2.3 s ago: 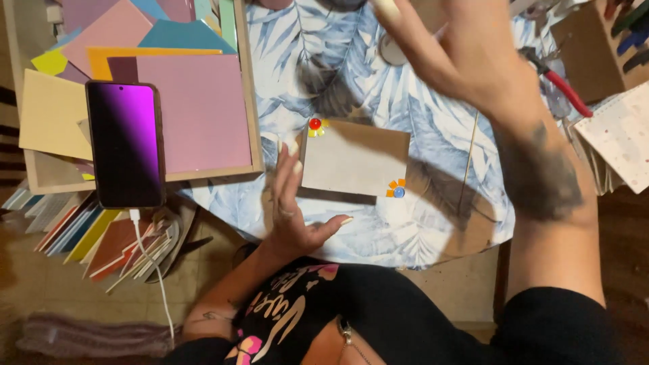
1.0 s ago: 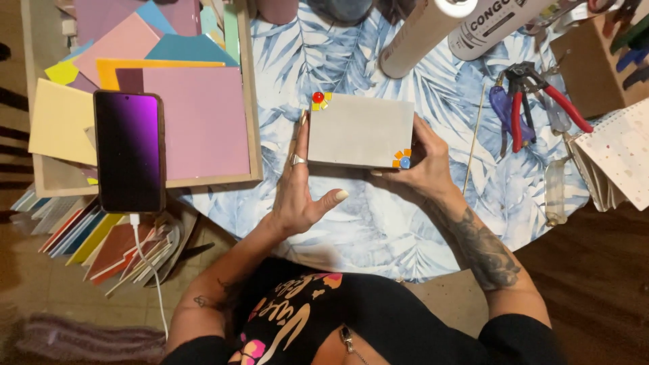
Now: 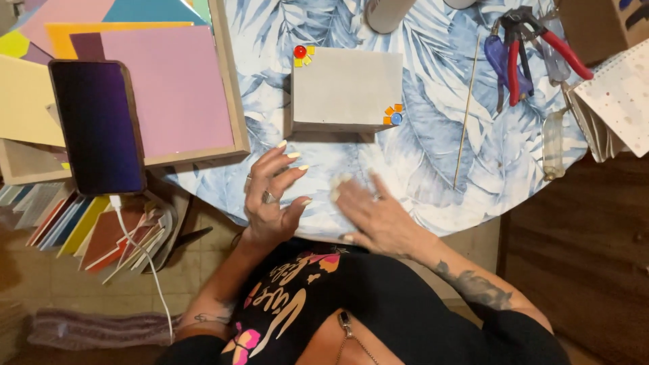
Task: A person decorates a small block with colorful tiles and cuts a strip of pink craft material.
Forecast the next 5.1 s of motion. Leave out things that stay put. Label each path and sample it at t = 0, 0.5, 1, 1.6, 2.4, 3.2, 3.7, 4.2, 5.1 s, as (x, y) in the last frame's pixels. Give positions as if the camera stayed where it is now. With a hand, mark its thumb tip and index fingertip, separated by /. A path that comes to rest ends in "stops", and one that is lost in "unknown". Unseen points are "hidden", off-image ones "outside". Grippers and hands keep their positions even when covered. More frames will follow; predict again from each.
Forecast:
gray block with flower tiles: (346, 89) (346, 89) (346, 89) (334, 71) (325, 49) stops
small pink rectangular tile: (69, 12) (69, 12) (69, 12) (69, 12) (69, 12) (69, 12) (69, 12) (69, 12) outside
left hand: (312, 200)/(305, 170) (368, 245)/(384, 219) (328, 169)/(280, 120) (335, 158)/(272, 100) (337, 191)/(302, 138) (334, 236)/(325, 196) (238, 202)/(209, 175) unknown
right hand: (341, 234)/(335, 196) (410, 174)/(344, 185) (390, 147)/(424, 88) (357, 118)/(380, 39) (381, 135)/(397, 87) (331, 217)/(335, 205) (290, 188)/(259, 188) (315, 207)/(295, 198) (345, 202)/(332, 198)

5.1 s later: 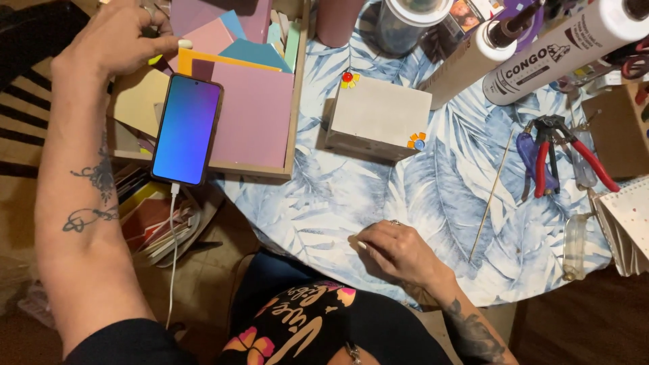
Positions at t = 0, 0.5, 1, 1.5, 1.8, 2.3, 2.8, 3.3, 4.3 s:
small pink rectangular tile: (206, 39) (184, 23) (362, 164) (410, 215) (396, 213) stops
red-handled tile nippers: (555, 146) (555, 146) (555, 146) (555, 146) (555, 146) (555, 146) (562, 142) (570, 139) (567, 161)
left hand: (177, 43)/(156, 53) (155, 9)/(139, 17) (361, 159)/(351, 145) (388, 234)/(385, 190) (378, 228)/(383, 217) (367, 217)/(352, 220) (370, 219)/(348, 219) (370, 206)/(377, 195) (379, 232)/(380, 190)
right hand: (368, 244)/(357, 237) (368, 247)/(358, 241) (386, 245)/(393, 210) (428, 225)/(422, 219) (424, 219)/(429, 212) (535, 189)/(548, 181) (527, 183)/(550, 173) (556, 187)/(564, 180) (564, 202)/(580, 196)

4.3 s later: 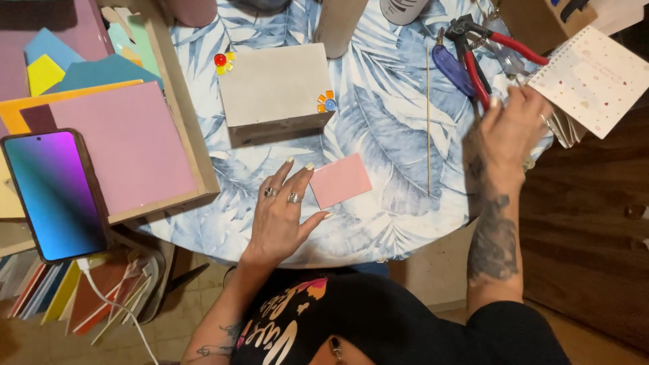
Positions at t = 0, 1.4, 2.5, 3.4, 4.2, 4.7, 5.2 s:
clear-handled glass cutter: hidden (373, 186) (379, 207) (375, 210) (370, 210) (368, 208) (365, 207)
left hand: (328, 211)/(309, 170) (326, 217)/(310, 193) (330, 237)/(314, 194) (332, 246)/(313, 198) (337, 261)/(313, 199) stops
right hand: (494, 103)/(506, 91) (375, 198)/(365, 192) (378, 219)/(380, 205) (376, 220)/(381, 211) (376, 220)/(383, 211) (372, 224)/(381, 210) (370, 222)/(377, 208)

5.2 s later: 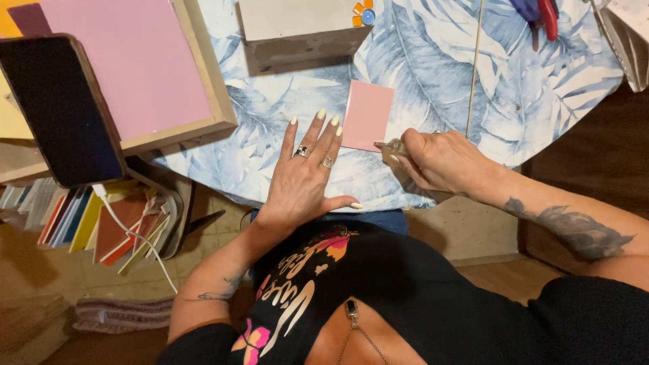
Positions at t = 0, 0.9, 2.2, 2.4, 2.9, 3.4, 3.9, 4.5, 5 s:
clear-handled glass cutter: (393, 148) (384, 150) (367, 144) (365, 144) (392, 130) (415, 149) (440, 132) (451, 48) (453, 39)
left hand: (360, 208)/(339, 133) (361, 209)/(339, 134) (362, 211)/(339, 135) (362, 211)/(340, 135) (356, 191)/(340, 132) (362, 179)/(346, 127) (374, 173)/(352, 117) (379, 144)/(338, 123) (382, 145)/(340, 119)
right hand: (399, 164)/(408, 150) (389, 159)/(401, 155) (367, 160)/(386, 149) (366, 161)/(383, 149) (388, 147)/(392, 127) (418, 161)/(433, 137) (477, 108)/(486, 84) (464, 20)/outside outside

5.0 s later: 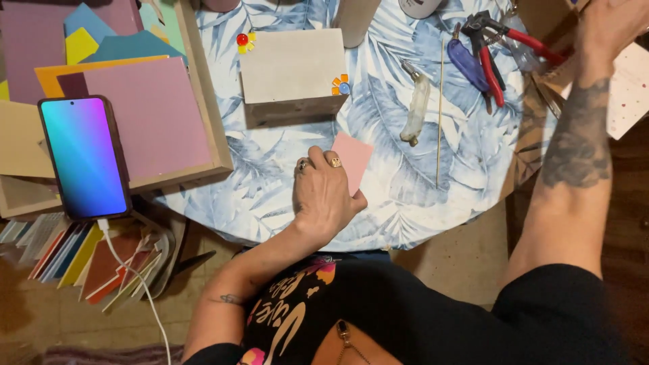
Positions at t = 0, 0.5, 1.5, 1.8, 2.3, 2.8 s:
small pink rectangular tile: (352, 162) (352, 163) (340, 144) (340, 146) (347, 150) (345, 151)
black-handled breaking pliers: hidden hidden (417, 171) (412, 177) (404, 181) (402, 182)
left hand: (360, 190)/(323, 166) (356, 195)/(325, 158) (325, 164)/(322, 138) (328, 166)/(318, 139) (334, 170)/(326, 143) (336, 180)/(333, 159)
right hand: outside/(615, 6) outside (429, 183)/(439, 188) (426, 188)/(434, 194) (417, 192)/(423, 198) (409, 194)/(430, 197)

